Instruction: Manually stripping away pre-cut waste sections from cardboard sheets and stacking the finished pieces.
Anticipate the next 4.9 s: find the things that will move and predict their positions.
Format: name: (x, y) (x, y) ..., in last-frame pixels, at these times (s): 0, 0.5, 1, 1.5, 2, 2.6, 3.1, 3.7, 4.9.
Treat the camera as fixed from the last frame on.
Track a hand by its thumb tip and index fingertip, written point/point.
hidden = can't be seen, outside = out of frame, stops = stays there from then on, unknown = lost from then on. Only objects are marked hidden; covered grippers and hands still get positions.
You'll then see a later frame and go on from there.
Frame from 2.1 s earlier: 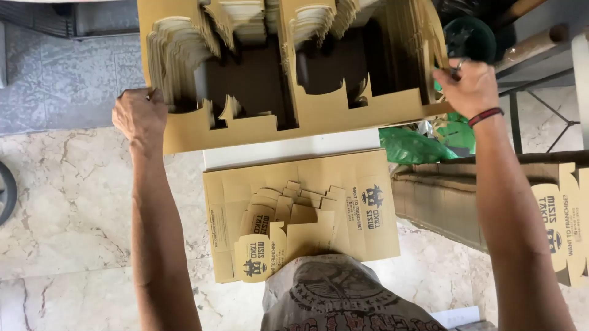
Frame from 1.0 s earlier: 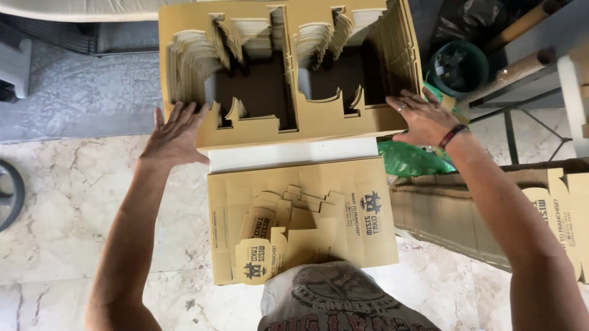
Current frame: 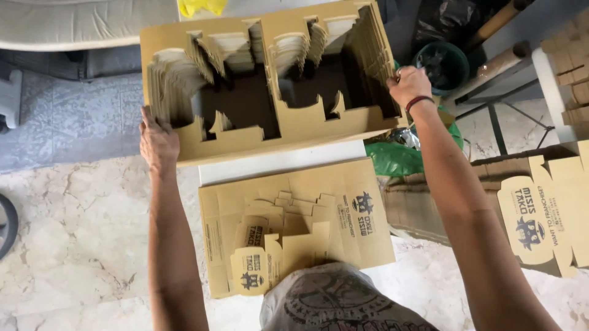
cut-out cardboard waste frame: (271, 81) (280, 130) stops
bunch of die-cut box blanks: (285, 239) (285, 239) (288, 247) (291, 254) (297, 256) (310, 265) (309, 272) (299, 279) (569, 230)
left hand: (160, 119)/(142, 105) (242, 250)/(209, 235) (266, 249)/(239, 232) (264, 260)/(245, 261) (272, 257)/(257, 252) (297, 245)/(295, 221) (312, 245)/(314, 230) (267, 253)/(274, 242) (506, 178)/(538, 164)
right hand: (388, 80)/(397, 80) (371, 211)/(361, 214) (321, 243)/(333, 243) (324, 245)/(337, 230) (330, 256)/(341, 247) (366, 304)/(366, 315) (314, 302)/(305, 301) (309, 305)/(311, 306) (562, 272)/(567, 277)

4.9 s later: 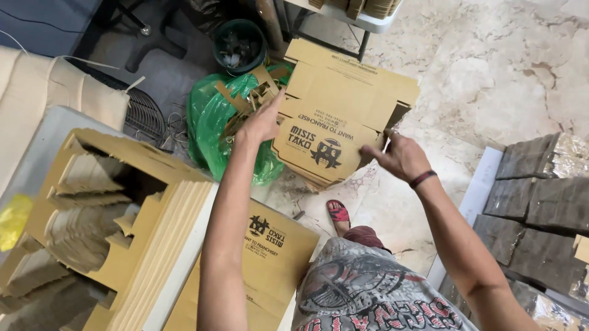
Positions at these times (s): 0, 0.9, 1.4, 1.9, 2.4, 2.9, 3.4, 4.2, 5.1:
bunch of die-cut box blanks: (342, 112) (334, 123) stops
printed pre-cut cardboard sheet: (258, 271) (258, 271) (254, 264) (250, 265) (256, 262) (258, 260) (255, 266) (256, 262) (237, 281)
left hand: (270, 127)/(280, 91) (239, 178)/(218, 155) outside outside outside outside outside outside outside
right hand: (362, 151)/(384, 137) (376, 171)/(386, 158) (310, 227)/(313, 216) (311, 226)/(307, 225) (309, 227)/(311, 226) (312, 227)/(312, 224) (314, 224)/(314, 217) (321, 217)/(327, 213) (301, 232)/(318, 224)

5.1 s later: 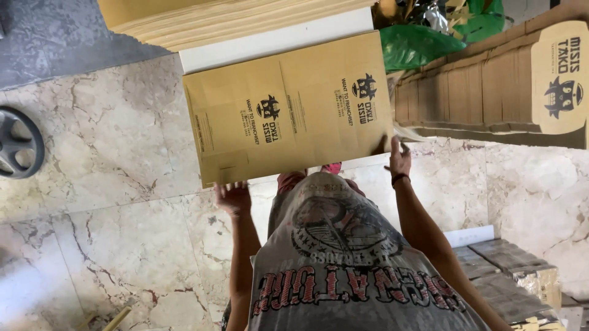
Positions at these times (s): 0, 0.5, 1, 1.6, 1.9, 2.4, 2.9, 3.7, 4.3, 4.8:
printed pre-cut cardboard sheet: (290, 110) (295, 108) (301, 113) (296, 135) (295, 130) (294, 131) (296, 127) (299, 125) (302, 134) (309, 135)
left hand: (212, 179)/(224, 184) (260, 156)/(262, 152) (250, 147)/(245, 145) (273, 197)/(270, 198) (310, 152)/(299, 144) (359, 134)/(352, 100) (357, 139)/(371, 118) (329, 139)/(357, 123) (314, 176)/(345, 150) (312, 157)/(346, 149)
right hand: (392, 133)/(398, 142) (363, 153)/(351, 166) (389, 124)/(391, 122) (404, 153)/(393, 152) (376, 145)/(382, 147) (373, 147)/(382, 162) (376, 73)/(375, 84) (417, 152)/(415, 155) (320, 188)/(324, 193) (319, 188)/(325, 193)

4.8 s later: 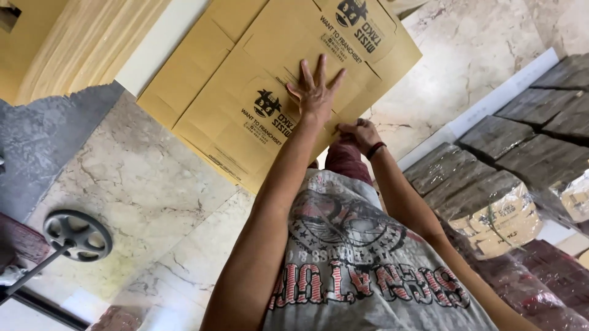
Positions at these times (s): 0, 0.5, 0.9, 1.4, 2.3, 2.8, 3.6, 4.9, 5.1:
printed pre-cut cardboard sheet: (296, 78) (298, 74) (298, 70) (299, 67) (301, 70) (295, 75) (286, 113) (287, 99) (286, 94)
left hand: (313, 99)/(344, 67) (329, 92)/(348, 50) (330, 75)/(345, 40) (358, 66)/(355, 15) (352, 69)/(354, 24) (258, 84)/(236, 63) (267, 167)/(252, 133) (287, 145)/(284, 106) (290, 145)/(285, 106)
right hand: (339, 127)/(348, 129) (355, 95)/(355, 105) (353, 81)/(357, 88) (364, 69)/(360, 83) (362, 86)/(359, 100) (339, 118)/(340, 130) (284, 190)/(287, 195) (297, 155)/(301, 164) (297, 151)/(296, 157)

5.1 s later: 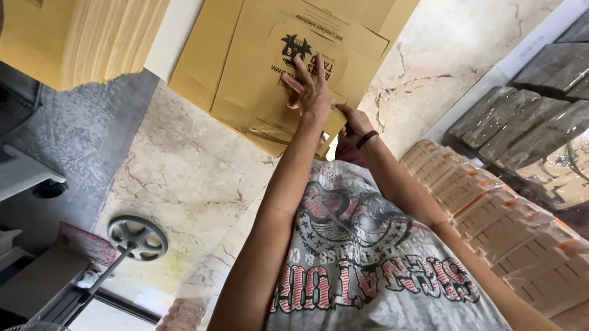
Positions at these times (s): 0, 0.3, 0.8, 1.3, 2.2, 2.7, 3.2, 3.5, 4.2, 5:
printed pre-cut cardboard sheet: (318, 41) (318, 37) (324, 20) (351, 39) outside (284, 31) (286, 32) (284, 36) (289, 27) (295, 35)
left hand: (328, 101)/(317, 55) (318, 100)/(318, 58) (290, 3)/outside outside (311, 60)/(322, 42) (335, 99)/(334, 95) (369, 47)/(363, 44) outside (340, 23)/outside (331, 25)/outside
right hand: (338, 105)/(337, 112) (340, 107)/(339, 122) (336, 100)/(346, 109) (358, 112)/(360, 110) (561, 55)/(535, 44) outside outside outside outside (366, 24)/(370, 26)

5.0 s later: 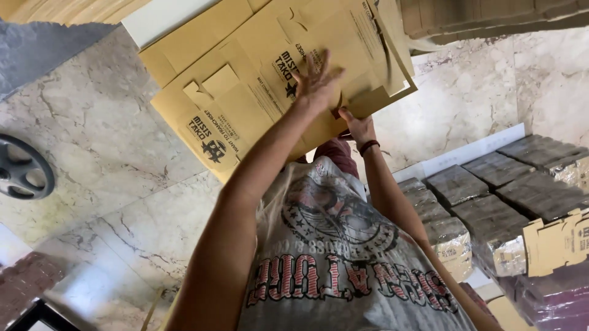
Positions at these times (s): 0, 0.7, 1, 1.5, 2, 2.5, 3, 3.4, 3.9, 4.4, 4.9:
printed pre-cut cardboard sheet: (281, 87) (282, 80) (283, 80) (284, 83) (282, 77) (289, 92) (291, 84) (285, 88) (280, 82) (278, 94) (264, 92)
left hand: (312, 97)/(343, 71) (300, 93)/(336, 72) (304, 89)/(337, 72) (308, 89)/(336, 72) (308, 97)/(336, 74) (363, 128)/(377, 92) (367, 133)/(373, 98) (364, 136)/(369, 96) (368, 139)/(371, 97) (360, 137)/(368, 103) (354, 131)/(361, 95)
right hand: (338, 113)/(340, 113) (335, 103)/(335, 100) (336, 103)/(342, 108) (327, 110)/(326, 109) (345, 112)/(348, 114) (415, 92)/(407, 89) (402, 65)/(397, 76) (383, 69)/(386, 73) (393, 81)/(396, 72) (383, 74)/(385, 80) (428, 70)/(433, 75)

